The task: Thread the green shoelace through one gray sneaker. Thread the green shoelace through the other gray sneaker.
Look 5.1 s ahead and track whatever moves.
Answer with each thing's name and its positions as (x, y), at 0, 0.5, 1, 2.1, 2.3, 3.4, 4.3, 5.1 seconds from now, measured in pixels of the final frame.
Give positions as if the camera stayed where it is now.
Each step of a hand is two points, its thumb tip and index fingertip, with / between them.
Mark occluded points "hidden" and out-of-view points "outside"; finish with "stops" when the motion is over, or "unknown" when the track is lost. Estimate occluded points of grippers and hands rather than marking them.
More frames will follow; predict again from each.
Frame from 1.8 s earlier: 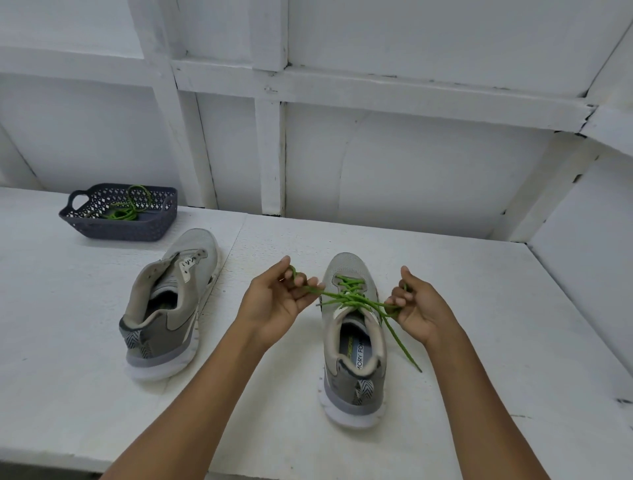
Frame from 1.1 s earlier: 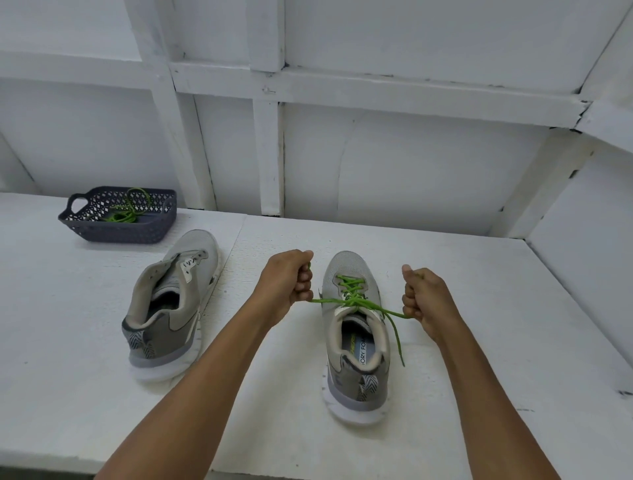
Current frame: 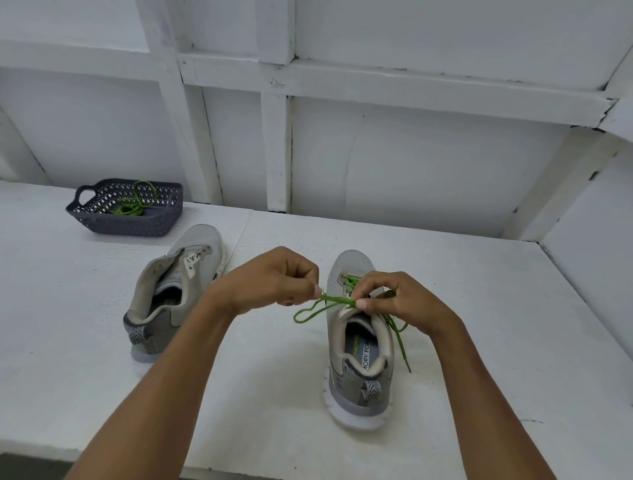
gray sneaker: (357, 338) (357, 338) (357, 338) (383, 325) (384, 327) (411, 301) stops
green shoelace: (346, 299) (358, 299) (357, 299) (387, 287) (392, 288) (380, 289) stops
green shoelace: (132, 204) (132, 204) (132, 204) (132, 204) (132, 204) (120, 200) (135, 170) (63, 196)
left hand: (320, 294)/(297, 299) (334, 314)/(329, 313) (326, 251)/(310, 271) (381, 277)/(385, 275) (380, 281)/(389, 294) (99, 188)/(108, 186) (121, 166)/(123, 159) (49, 191)/(51, 193)
right hand: (355, 305)/(353, 301) (395, 317)/(410, 332) (416, 260)/(413, 270) (403, 273)/(392, 277) (408, 279)/(399, 286) (154, 183)/(143, 188) (151, 180)/(152, 172) (125, 169)/(115, 187)

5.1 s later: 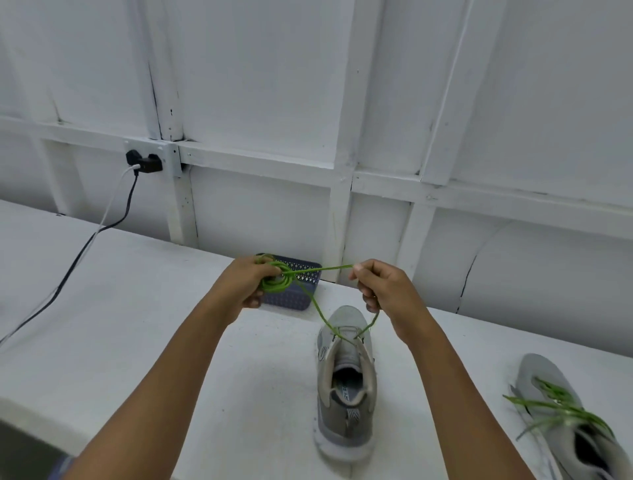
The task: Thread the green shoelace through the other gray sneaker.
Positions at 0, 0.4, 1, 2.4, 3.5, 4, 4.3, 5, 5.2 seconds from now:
gray sneaker: (346, 381) (346, 381) (346, 381) (373, 392) (413, 424) (413, 427) (414, 424) (413, 420) (414, 417)
green shoelace: (281, 276) (275, 349) (266, 334) (281, 331) (306, 331) (299, 332) stops
left hand: (278, 273)/(279, 274) (301, 327)/(299, 294) (299, 312)/(295, 313) (371, 338)/(359, 345) (390, 349)/(395, 348) (389, 350)/(395, 356) (392, 349)/(394, 357) (413, 355)/(415, 354) (417, 354)/(419, 354)
right hand: (354, 267)/(349, 281) (340, 289)/(333, 303) (352, 281)/(353, 293) (404, 349)/(404, 352) (413, 366)/(412, 365) (406, 365)/(404, 362) (407, 363)/(400, 365) (417, 361)/(418, 362) (427, 354)/(432, 355)

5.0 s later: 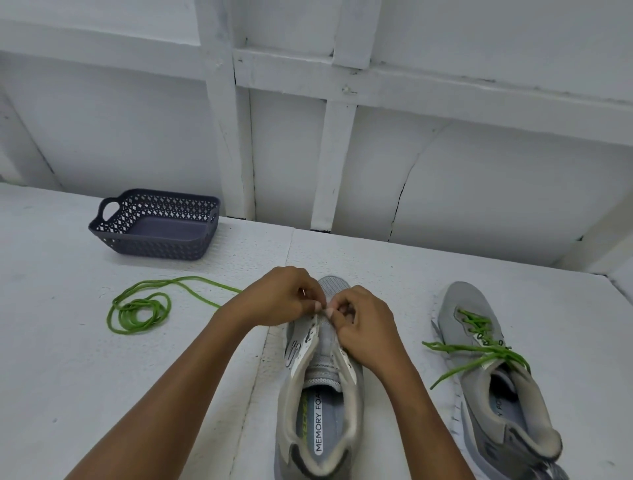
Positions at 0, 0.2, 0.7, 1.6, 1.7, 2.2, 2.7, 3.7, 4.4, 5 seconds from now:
green shoelace: (142, 310) (142, 311) (155, 318) (149, 318) (149, 317) (153, 317) (189, 314) (330, 311) (339, 313) (331, 313)
left hand: (323, 306)/(325, 304) (328, 304)/(330, 303) (337, 246)/(340, 249) (337, 313)/(347, 304) (336, 311)/(348, 303) (338, 325)/(344, 299) (332, 323)/(337, 295) (332, 325)/(336, 296) (333, 327)/(336, 297) (327, 323)/(333, 295)
right hand: (328, 311)/(328, 314) (339, 303)/(342, 306) (334, 317)/(347, 313) (354, 311)/(346, 321) (352, 307)/(348, 317) (393, 287)/(390, 284) (394, 275)/(399, 285) (390, 273)/(391, 292) (378, 277)/(384, 299) (348, 318)/(361, 331)

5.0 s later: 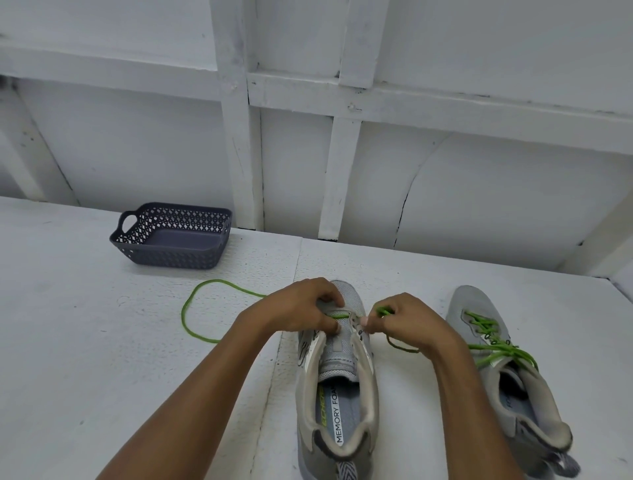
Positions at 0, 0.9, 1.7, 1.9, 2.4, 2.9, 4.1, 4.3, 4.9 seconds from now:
green shoelace: (342, 317) (334, 316) (328, 315) (330, 314) (337, 315) (341, 312) (346, 283) stops
left hand: (339, 326)/(343, 299) (271, 295)/(276, 296) (268, 286)/(273, 275) (265, 287)/(263, 277) (285, 251)/(292, 252) (340, 220)/(346, 225) (352, 218)/(353, 224) (354, 220)/(358, 219) (350, 224)/(355, 220)
right hand: (359, 321)/(372, 333) (405, 370)/(408, 360) (373, 303)/(357, 271) (359, 295)/(354, 289) (366, 259)/(356, 250) (347, 244)/(329, 251) (349, 234)/(337, 239) stops

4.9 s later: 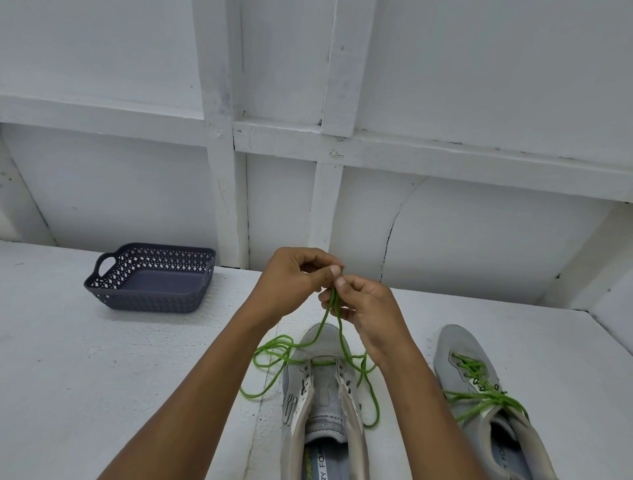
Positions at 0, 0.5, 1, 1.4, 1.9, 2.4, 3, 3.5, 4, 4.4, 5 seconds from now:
green shoelace: (331, 330) (332, 328) (328, 331) (332, 333) (334, 333) (334, 327) (325, 314) (328, 321) (336, 323) (329, 302) (327, 314)
left hand: (334, 269)/(338, 265) (339, 267)/(341, 267) (327, 237)/(328, 253) (337, 267)/(337, 274) (342, 284)/(341, 298) (338, 269)/(336, 294) (325, 248)/(324, 254) (336, 278)/(337, 286) (341, 281)/(337, 303) (325, 252)/(324, 258) (327, 269)/(325, 276)
right hand: (334, 278)/(321, 286) (337, 275)/(323, 285) (335, 283)/(325, 295) (333, 291)/(322, 303) (336, 295)/(322, 307) (334, 297)/(324, 306) (326, 304)/(315, 315) (329, 299)/(317, 310) (337, 296)/(322, 306) (331, 301)/(318, 311) (327, 305)/(315, 312)

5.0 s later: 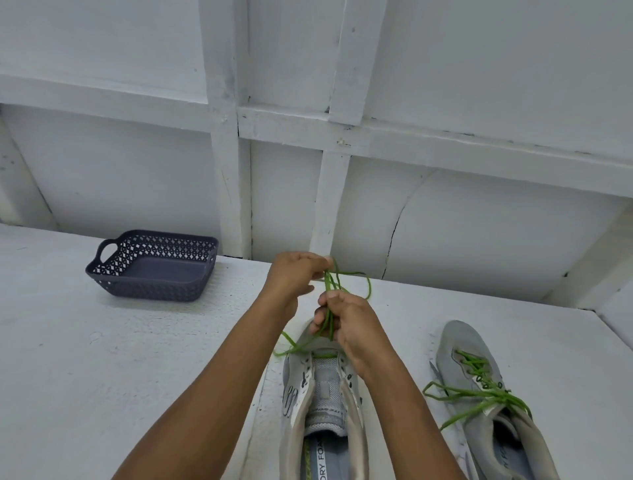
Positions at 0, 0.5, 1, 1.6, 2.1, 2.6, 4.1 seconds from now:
green shoelace: (329, 307) (328, 318) (332, 318) (326, 319) (330, 285) (330, 285) (332, 298)
left hand: (330, 261)/(329, 268) (340, 279)/(334, 297) (344, 258)/(344, 269) (315, 336)/(310, 317) (316, 337)/(310, 316) (330, 341)/(324, 323) (329, 313)/(318, 326)
right hand: (330, 297)/(317, 304) (334, 291)/(318, 298) (337, 294)/(325, 304) (336, 287)/(323, 300) (340, 236)/(326, 247) (337, 242)/(322, 253) (351, 299)/(341, 302)

